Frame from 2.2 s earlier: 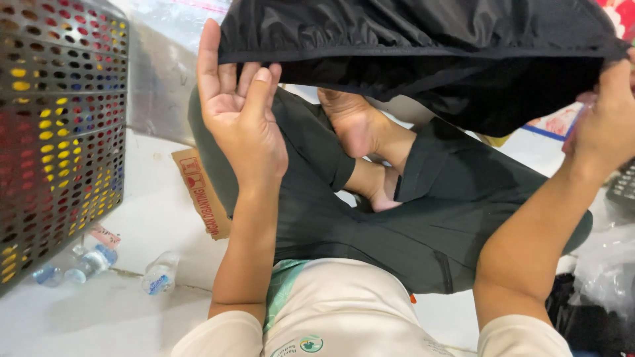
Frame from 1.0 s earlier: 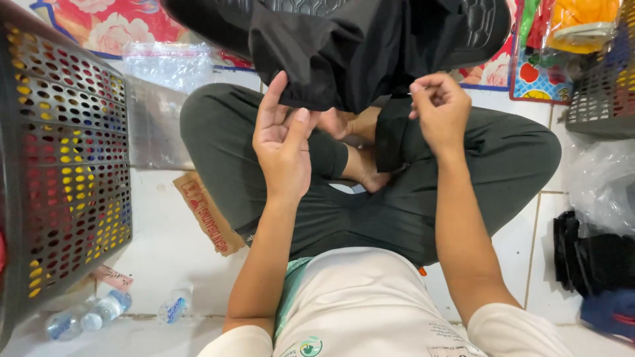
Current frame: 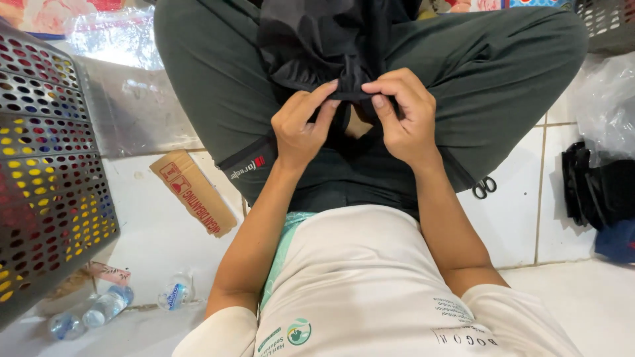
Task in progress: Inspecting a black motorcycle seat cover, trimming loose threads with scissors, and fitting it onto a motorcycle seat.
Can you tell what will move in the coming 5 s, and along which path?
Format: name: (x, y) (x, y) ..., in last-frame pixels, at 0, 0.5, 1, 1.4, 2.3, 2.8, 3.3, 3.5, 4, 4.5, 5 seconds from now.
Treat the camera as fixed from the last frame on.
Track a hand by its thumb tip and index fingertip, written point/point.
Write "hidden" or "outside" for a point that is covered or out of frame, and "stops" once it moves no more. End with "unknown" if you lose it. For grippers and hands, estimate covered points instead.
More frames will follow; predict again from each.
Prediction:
black fabric seat cover: (327, 45) (328, 64) (328, 75) (328, 66) (330, 64) (331, 66) (330, 66) (330, 65) (323, 62) (319, 63) (335, 63)
left hand: (334, 96)/(333, 81) (323, 104)/(321, 108) (316, 104)/(315, 114) (322, 91)/(325, 86) (322, 100)/(310, 79) (317, 98)/(307, 77) (306, 97)/(290, 91) (305, 96)/(306, 85) (287, 88)/(291, 76) (309, 95)/(304, 95) (334, 111)/(332, 101)
right hand: (378, 90)/(364, 89) (360, 97)/(350, 105) (355, 99)/(347, 106) (357, 89)/(351, 92) (354, 93)/(356, 107) (355, 93)/(365, 108) (360, 95)/(367, 105) (362, 92)/(371, 104) (363, 88)/(380, 98) (341, 106)/(362, 101) (347, 105)/(350, 104)

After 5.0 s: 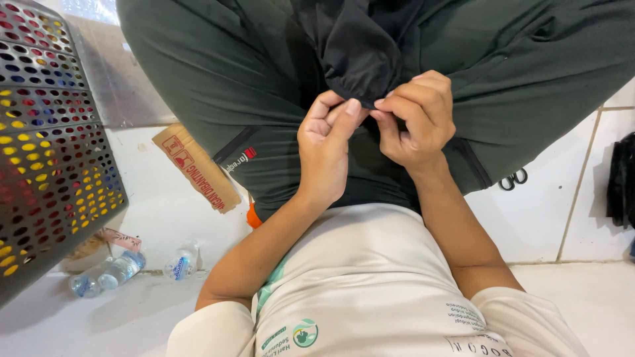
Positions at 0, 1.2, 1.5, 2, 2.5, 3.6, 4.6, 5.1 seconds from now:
black fabric seat cover: (359, 50) (339, 53) (330, 56) (316, 56) (323, 56) (334, 36) (347, 8) (336, 3)
left hand: (355, 106)/(354, 93) (294, 88)/(293, 54) (278, 86)/(242, 45) (280, 102)/(246, 82) (307, 112)/(285, 85) (317, 179)/(258, 90) (260, 291)/(258, 259) (306, 294)/(301, 300)
right hand: (369, 105)/(373, 100) (380, 105)/(397, 117) (389, 110)/(409, 125) (386, 119)/(401, 123) (344, 118)/(355, 124) (368, 114)/(366, 106) (433, 62)/(419, 43) (424, 62)/(406, 49)

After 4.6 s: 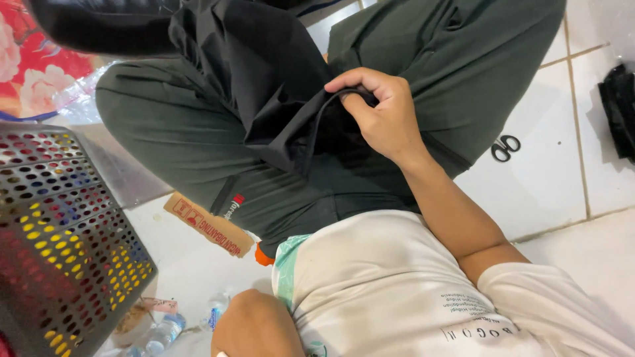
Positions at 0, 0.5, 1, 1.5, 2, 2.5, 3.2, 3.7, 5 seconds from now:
black fabric seat cover: (263, 84) (246, 89) (269, 119) (287, 132) (291, 139) (290, 140) (278, 159) (281, 156) (257, 148)
left hand: (230, 334)/(221, 309) (273, 327)/(273, 333) (296, 163)/(274, 175) (273, 178)/(277, 193) (273, 176)/(272, 191) (257, 180)/(257, 191) (278, 214)/(271, 227) (275, 194)/(270, 226) (246, 186)/(228, 203)
right hand: (348, 97)/(329, 89) (334, 104)/(313, 101) (366, 134)/(354, 129) (385, 167)/(384, 172) (372, 184)/(374, 193) (379, 180)/(386, 193) (406, 186)/(396, 193) (394, 170)/(398, 181) (351, 188)/(361, 122)

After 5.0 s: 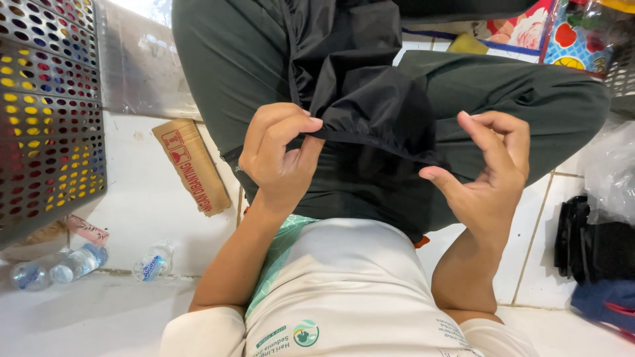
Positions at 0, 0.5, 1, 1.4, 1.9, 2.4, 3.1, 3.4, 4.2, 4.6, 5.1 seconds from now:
black fabric seat cover: (357, 89) (362, 89) (368, 87) (373, 86) (359, 84) (357, 83) (373, 95) (378, 95) (365, 101) (349, 101) (353, 98)
small black-handled scissors: (479, 214) (479, 214) (479, 214) (479, 214) (479, 214) (479, 214) (479, 214) (478, 214) (475, 212) (576, 187) (476, 170)
left hand: (321, 120)/(312, 124) (350, 139)/(349, 146) (328, 109)/(336, 94) (341, 106)/(336, 99) (350, 121)/(333, 118) (350, 135)/(335, 125) (359, 133)/(348, 118) (364, 128)/(350, 110) (361, 150)/(359, 132) (344, 145)/(350, 133) (358, 146)/(345, 132)
right hand: (414, 171)/(459, 117) (369, 157)/(391, 146) (415, 142)/(433, 164) (441, 137)/(463, 164) (432, 130)/(453, 145) (412, 135)/(419, 138) (486, 211)/(492, 200) (483, 211)/(481, 205) (465, 213)/(475, 206) (574, 189)/(593, 188) (476, 177)/(494, 154)

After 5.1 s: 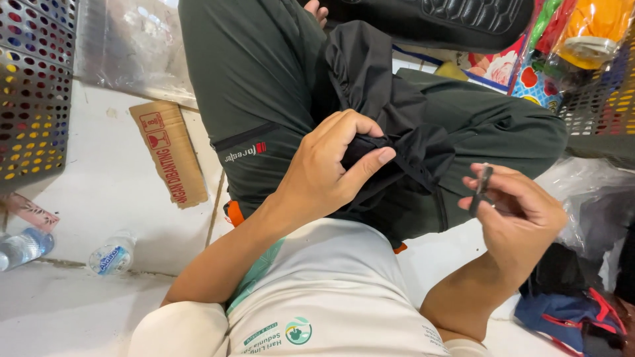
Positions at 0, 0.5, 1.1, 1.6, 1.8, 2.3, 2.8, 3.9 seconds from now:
black fabric seat cover: (389, 109) (383, 102) (378, 100) (376, 100) (374, 100) (366, 97) stops
small black-handled scissors: (480, 190) (422, 181) (413, 174) (411, 171) (409, 172) (405, 170) (422, 171) (407, 164)
left hand: (387, 155)/(376, 140) (382, 154)/(377, 146) (370, 155)/(376, 144) (367, 154)/(374, 143) (365, 156)/(370, 143) (358, 151)/(362, 137) (368, 145)/(361, 135) (363, 154)/(360, 137)
right hand: (470, 197)/(490, 178) (416, 206)/(447, 177) (418, 195)/(444, 171) (416, 192)/(440, 172) (413, 193)/(438, 174) (408, 181)/(431, 172) (424, 179)/(447, 168) (416, 180)/(434, 163)

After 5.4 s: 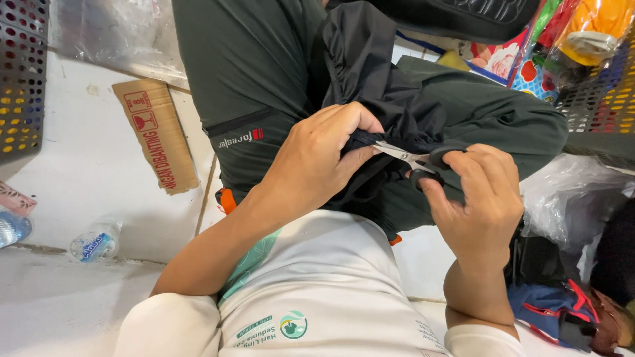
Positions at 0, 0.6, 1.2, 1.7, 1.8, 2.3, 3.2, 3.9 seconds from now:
small black-handled scissors: (416, 161) (414, 159) (410, 160) (413, 157) (412, 157) (410, 156) (408, 158) (443, 159)
left hand: (373, 153)/(369, 134) (373, 147)/(370, 130) (377, 143)/(370, 129) (376, 146)/(371, 131) (373, 148)/(371, 130) (369, 147)/(368, 129) (369, 147)/(368, 130) (373, 135)/(364, 120)
right hand: (426, 175)/(444, 160) (424, 173)/(443, 160) (418, 175)/(436, 162) (417, 177)/(440, 159) (415, 176)/(440, 159) (414, 173)/(437, 159) (414, 174)/(435, 160) (437, 169)/(462, 159)

